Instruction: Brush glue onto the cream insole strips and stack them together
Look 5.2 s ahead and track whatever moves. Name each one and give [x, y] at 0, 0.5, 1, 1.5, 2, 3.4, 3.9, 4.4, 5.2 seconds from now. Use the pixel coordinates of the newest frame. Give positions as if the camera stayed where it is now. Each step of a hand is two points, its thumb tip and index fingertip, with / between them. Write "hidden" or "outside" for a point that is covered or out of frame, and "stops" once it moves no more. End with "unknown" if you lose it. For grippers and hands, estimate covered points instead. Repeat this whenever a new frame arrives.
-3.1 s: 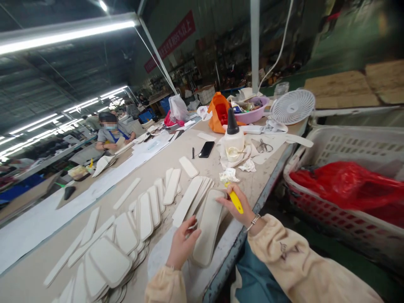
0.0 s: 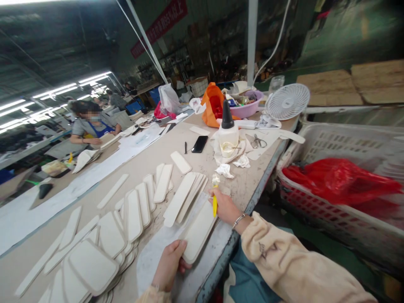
yellow-handled glue brush: [215, 200] [228, 201] [225, 203] [225, 203] [229, 192] [199, 233] [229, 194] [216, 218] [212, 261]
two-layer cream insole strip: [199, 230] [199, 220] [153, 165] [164, 184] stops
left hand: [190, 239]/[190, 250] [167, 236]/[171, 246] [140, 175]/[142, 177] [159, 222]/[155, 217] [199, 253]/[181, 231] [192, 260]/[182, 240] [192, 258]/[182, 239] stops
right hand: [211, 200]/[210, 198] [217, 200]/[223, 193] [214, 200]/[220, 196] [214, 200]/[219, 197] [222, 191]/[224, 186] [189, 234]/[192, 241] [218, 196]/[220, 199] [207, 220]/[209, 226] [206, 255]/[207, 256]

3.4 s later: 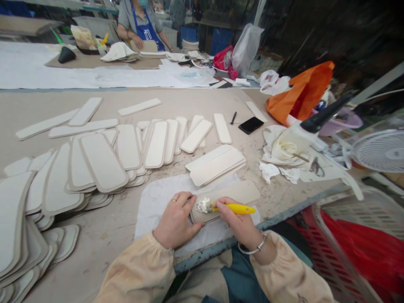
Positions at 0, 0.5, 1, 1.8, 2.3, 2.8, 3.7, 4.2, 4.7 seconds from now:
yellow-handled glue brush: [231, 208] [283, 196] [253, 207] [230, 240] [248, 218] [246, 215] [263, 209] [265, 210] [254, 225]
left hand: [203, 222]/[199, 199] [202, 220]/[199, 198] [203, 222]/[200, 198] [202, 219]/[200, 198] [202, 219]/[201, 198] [205, 223]/[202, 198] [203, 221]/[200, 198] [203, 220]/[201, 198] [209, 234]/[202, 201]
right hand: [220, 202]/[215, 208] [267, 189]/[262, 192] [242, 201]/[237, 207] [225, 230]/[224, 231] [243, 210]/[241, 213] [235, 206]/[231, 213] [256, 203]/[252, 201] [254, 205]/[247, 210] [246, 224]/[241, 216]

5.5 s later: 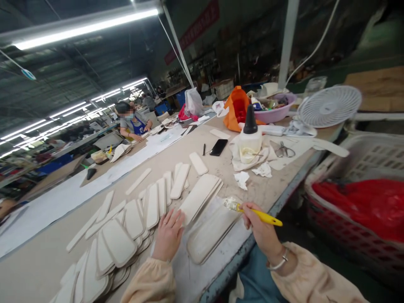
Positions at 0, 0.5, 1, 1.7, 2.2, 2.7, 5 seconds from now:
yellow-handled glue brush: [258, 215] [259, 214] [264, 212] [245, 210] [241, 211] [242, 212] [246, 200]
cream insole strip: [199, 197] [194, 195] [225, 226] [222, 221] [220, 222] [218, 224] [211, 228]
left hand: [180, 225]/[184, 215] [176, 212]/[180, 210] [191, 252]/[192, 256] [177, 246]/[180, 250] [182, 256]/[184, 252] [187, 262]/[194, 251] [184, 252]/[186, 242]
right hand: [245, 205]/[241, 208] [247, 205]/[243, 201] [248, 209]/[255, 205] [225, 208]/[240, 206] [223, 210]/[237, 206] [224, 210]/[237, 207] [230, 202]/[239, 198]

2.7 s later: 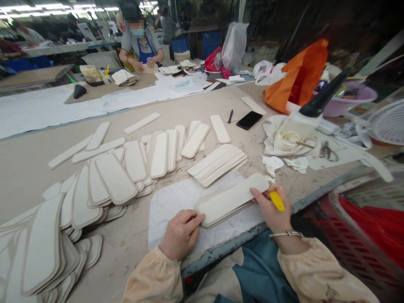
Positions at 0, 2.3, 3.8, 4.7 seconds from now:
yellow-handled glue brush: [276, 199] [290, 190] [337, 168] [377, 136]
beige insole base strip: [231, 211] [225, 203] [247, 210] [186, 142]
cream insole strip: [232, 199] [218, 198] [242, 207] [185, 141]
left hand: [195, 224]/[204, 217] [196, 215]/[199, 206] [259, 249]/[257, 240] unknown
right hand: [252, 189]/[266, 191] [272, 185]/[282, 184] [306, 167]/[319, 163] [372, 126]/[344, 136]

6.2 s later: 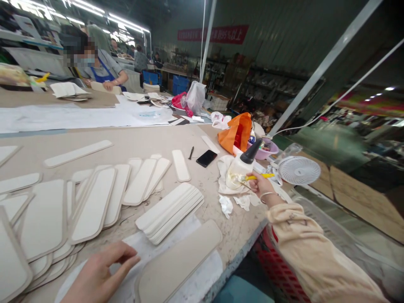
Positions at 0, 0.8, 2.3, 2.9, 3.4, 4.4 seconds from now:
yellow-handled glue brush: [256, 177] [234, 260] [215, 271] [220, 264] [240, 246] [200, 272]
left hand: [136, 260]/[133, 261] outside outside outside stops
right hand: [249, 172]/[247, 176] [226, 249]/[217, 253] [202, 266]/[197, 266] [207, 260]/[203, 264] [227, 242]/[222, 242] [186, 268]/[182, 273]

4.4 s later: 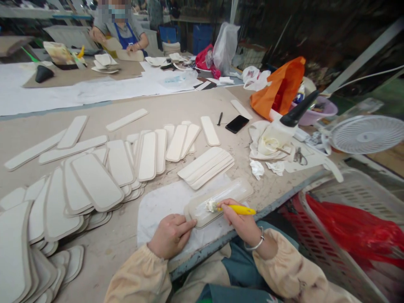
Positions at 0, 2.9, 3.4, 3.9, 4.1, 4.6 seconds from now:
yellow-handled glue brush: [235, 209] [276, 199] [276, 198] [273, 198] [274, 196] [301, 207]
cream insole strip: [199, 163] [199, 163] [199, 163] [202, 160] [194, 154] [243, 211]
right hand: [223, 205]/[219, 208] [272, 191]/[258, 187] [273, 192]/[259, 187] [267, 192]/[258, 186] [267, 190]/[261, 185] [291, 201]/[286, 195]

